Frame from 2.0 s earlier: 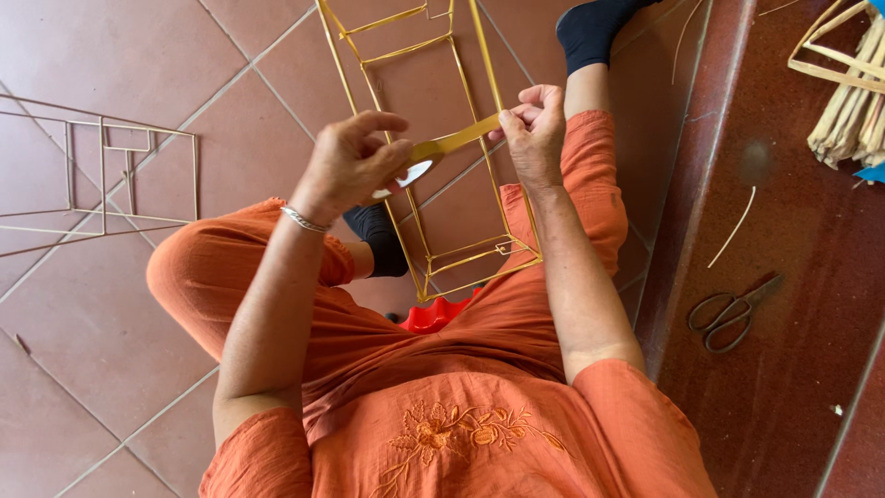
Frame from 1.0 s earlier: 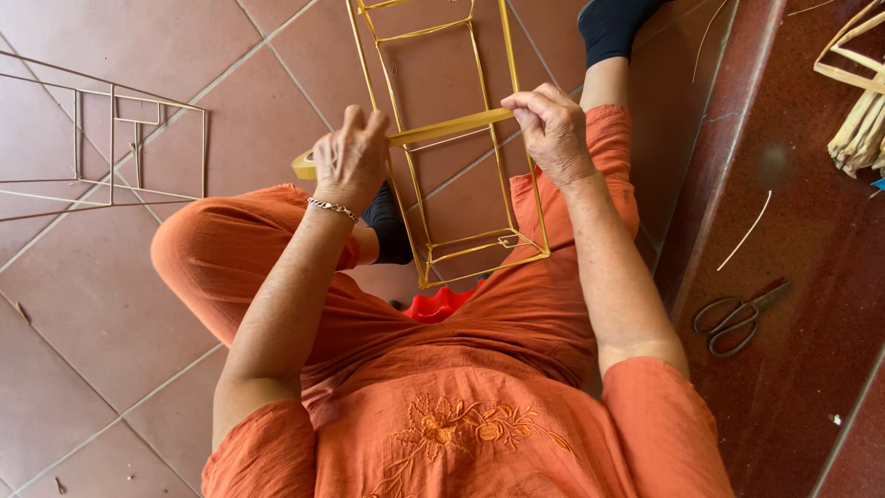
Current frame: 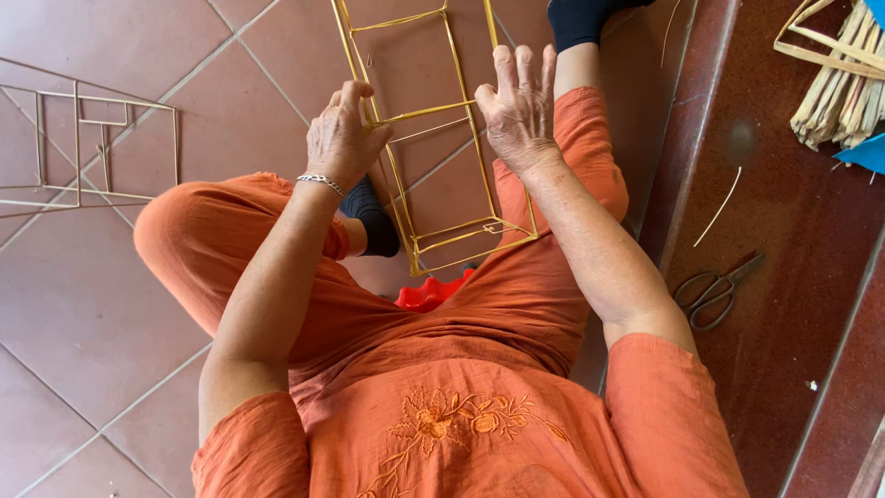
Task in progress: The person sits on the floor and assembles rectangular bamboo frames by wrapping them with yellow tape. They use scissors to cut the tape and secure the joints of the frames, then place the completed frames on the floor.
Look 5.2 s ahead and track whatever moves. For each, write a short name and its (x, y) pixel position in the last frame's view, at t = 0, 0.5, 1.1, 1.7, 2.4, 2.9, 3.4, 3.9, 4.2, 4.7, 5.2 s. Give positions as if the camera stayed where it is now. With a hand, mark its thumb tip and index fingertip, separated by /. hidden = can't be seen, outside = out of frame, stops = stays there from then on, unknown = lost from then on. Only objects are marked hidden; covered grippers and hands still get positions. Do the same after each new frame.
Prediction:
yellow-taped rectangular frame: (429, 111) (450, 107) (446, 99) (436, 100) (437, 122) (449, 118) (449, 122) (442, 126) (446, 121) (454, 125) (453, 125)
roll of yellow tape: (339, 149) (377, 146) (403, 122) (472, 78) (398, 123) (296, 152) (302, 137) (307, 150) (313, 159) (322, 157) (324, 161)
left hand: (388, 129)/(368, 100) (382, 132)/(362, 97) (383, 157)/(389, 121) (455, 54)/(468, 60) (410, 103)/(399, 118) (376, 142)/(336, 136) (369, 138)/(368, 129) (379, 145)/(373, 142) (377, 137)/(366, 130) (395, 126)/(391, 124) (395, 123)/(386, 121)
right hand: (490, 96)/(498, 100) (407, 123)/(402, 120) (476, 104)/(474, 103) (503, 75)/(504, 81) (526, 112)/(530, 119) (526, 106)/(533, 112) (518, 111)/(519, 108) (517, 119)/(519, 122) (501, 111)/(491, 101) (419, 111)/(423, 116) (430, 111)/(440, 114)

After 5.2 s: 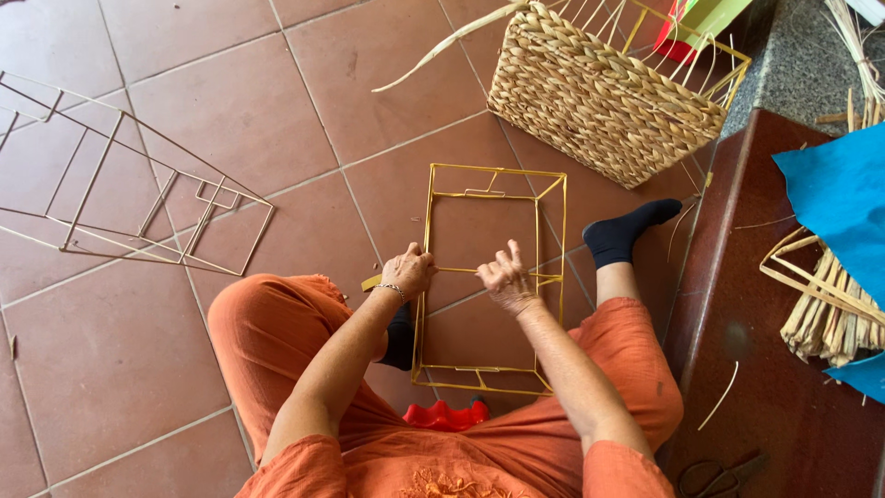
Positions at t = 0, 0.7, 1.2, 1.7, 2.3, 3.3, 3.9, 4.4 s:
yellow-taped rectangular frame: (489, 279) (495, 278) (496, 274) (500, 274) (498, 268) (527, 284) stops
roll of yellow tape: (375, 282) (389, 287) (400, 290) (410, 292) (502, 284) (399, 247) (407, 260) (416, 246)
left hand: (442, 267)/(434, 263) (437, 282)/(428, 236) (408, 264)/(405, 267) (424, 272)/(403, 280) (500, 266)/(497, 280) (474, 270)/(443, 252) (475, 264)/(473, 265) (475, 265)/(473, 257)
right hand: (474, 265)/(482, 269) (490, 292)/(493, 264) (418, 270)/(423, 263) (417, 261)/(433, 265) (545, 274)/(546, 279) (572, 295)/(590, 283) (560, 305)/(568, 303) (561, 295)/(564, 296)

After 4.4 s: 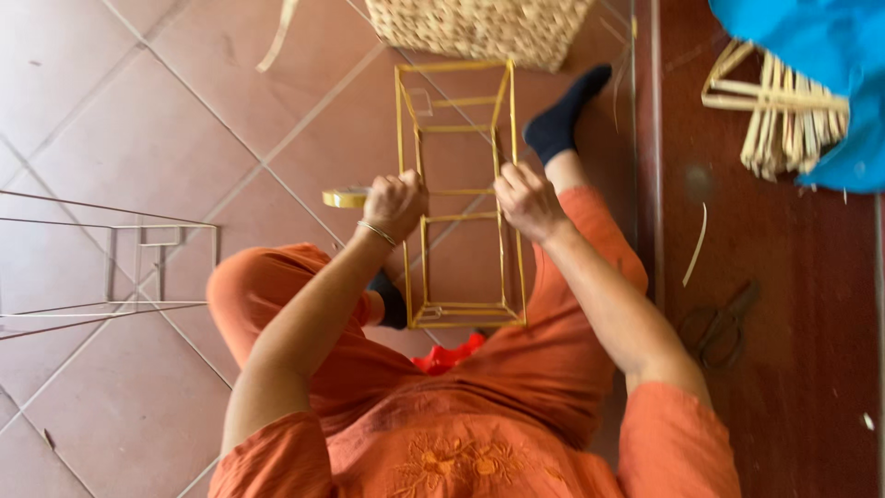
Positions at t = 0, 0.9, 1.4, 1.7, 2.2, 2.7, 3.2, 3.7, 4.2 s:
yellow-taped rectangular frame: (460, 194) (466, 182) (464, 174) (464, 179) (459, 181) (456, 172) (453, 171) (449, 167) (454, 176)
roll of yellow tape: (347, 198) (358, 217) (365, 219) (412, 220) (404, 220) (397, 218) (398, 213) (397, 216) (402, 219)
dark metal scissors: (720, 325) (720, 325) (720, 309) (744, 322) (563, 245) (434, 255) (425, 236) (421, 238) (420, 228)
left hand: (413, 195)/(409, 188) (427, 185)/(415, 187) (425, 181)/(419, 182) (431, 181)/(432, 182) (413, 187)/(407, 173) (408, 200)/(403, 202) stops
right hand: (501, 190)/(503, 190) (703, 318)/(720, 322) (701, 317)/(738, 316) (725, 301)/(749, 306) (585, 243)/(557, 215) (453, 239)/(438, 246) (435, 201)/(438, 238) (436, 202)/(438, 238) (430, 195)/(439, 229)

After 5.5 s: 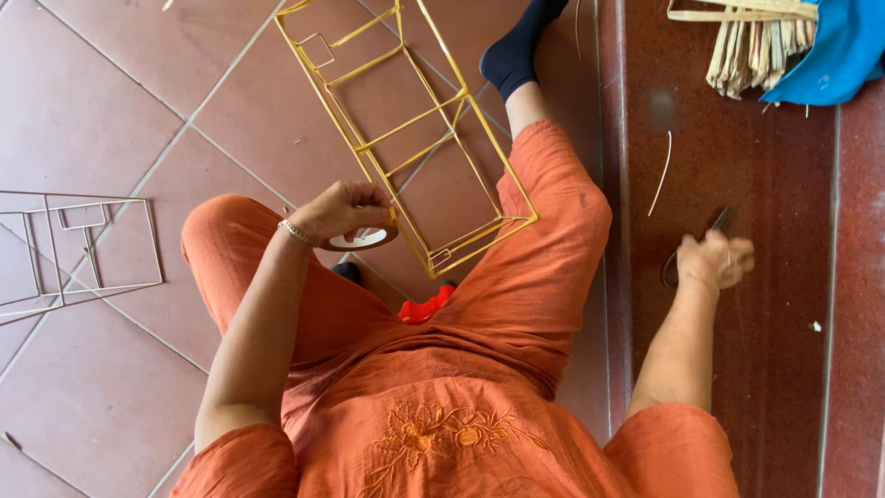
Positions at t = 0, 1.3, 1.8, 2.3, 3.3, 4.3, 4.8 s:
yellow-taped rectangular frame: (404, 127) (404, 127) (404, 127) (411, 111) outside (107, 46) (107, 46)
bare beige rectangular frame: (69, 252) (69, 252) (69, 252) (69, 252) (69, 252) outside outside
roll of yellow tape: (359, 230) (371, 236) (379, 263) (332, 250) outside outside outside
left hand: (387, 215)/(390, 215) (384, 201)/(394, 203) (402, 243)/(406, 241) (325, 219)/(329, 219) outside outside outside
right hand: (689, 241)/(732, 239) (423, 203)/(400, 185) (406, 249)/(407, 237) (513, 178)/(507, 163) (176, 2)/outside (313, 104)/(312, 109) (300, 26)/outside

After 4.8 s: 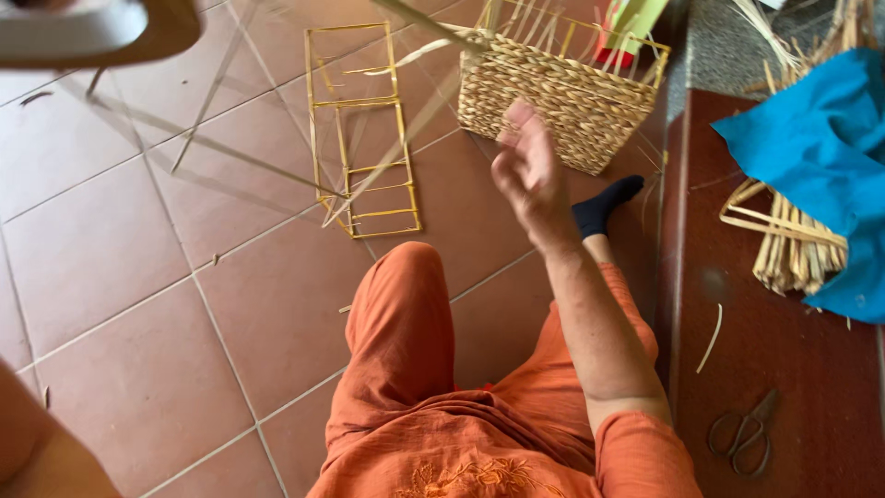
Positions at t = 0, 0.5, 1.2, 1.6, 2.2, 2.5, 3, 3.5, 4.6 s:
bare beige rectangular frame: (277, 90) (617, 185) (524, 200) (548, 217) (532, 217) (531, 201) (536, 194) (535, 191) (536, 201)
roll of yellow tape: (90, 28) (270, 118) (395, 181) (357, 223) (388, 281) (422, 286) (443, 271) (445, 274) (433, 271)
right hand: (506, 163)/(528, 111) outside/(809, 228) (648, 234)/(644, 258) (658, 249)/(644, 263) (625, 258)/(626, 258) (558, 216)/(558, 200) (451, 197)/(451, 198) (474, 179)/(469, 183) (634, 162)/(637, 132)

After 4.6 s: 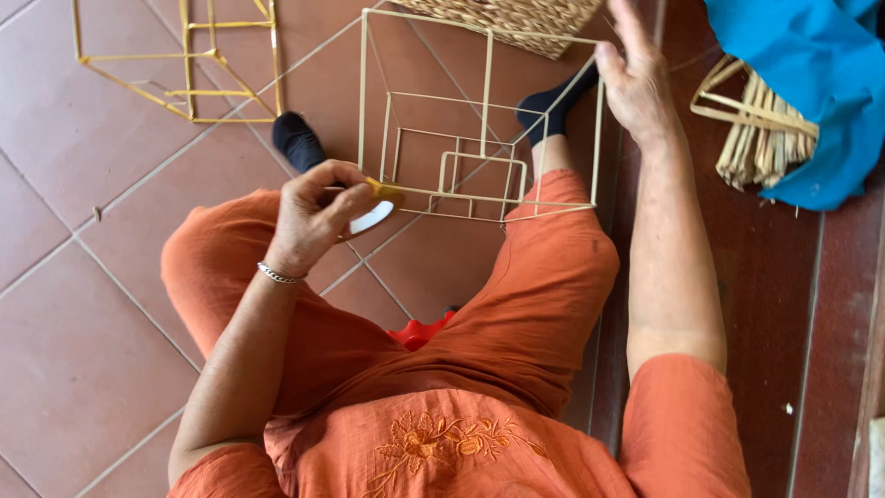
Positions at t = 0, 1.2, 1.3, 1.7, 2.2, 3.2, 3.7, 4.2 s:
roll of yellow tape: (364, 210) (468, 249) (471, 252) (480, 258) (468, 258) (491, 239) (450, 247) (392, 227)
left hand: (362, 188)/(364, 187) (473, 250)/(467, 240) (477, 252)/(472, 243) (481, 257)/(479, 250) (466, 300)/(465, 249) (502, 255)/(493, 226) (457, 254)/(449, 235) (414, 225)/(371, 232)
right hand: (601, 44)/outside (483, 258)/(486, 242) (486, 254)/(490, 245) (494, 255)/(494, 251) (525, 237)/(521, 238) (550, 179)/(558, 177) (548, 172)/(564, 174) (556, 168)/(572, 171)

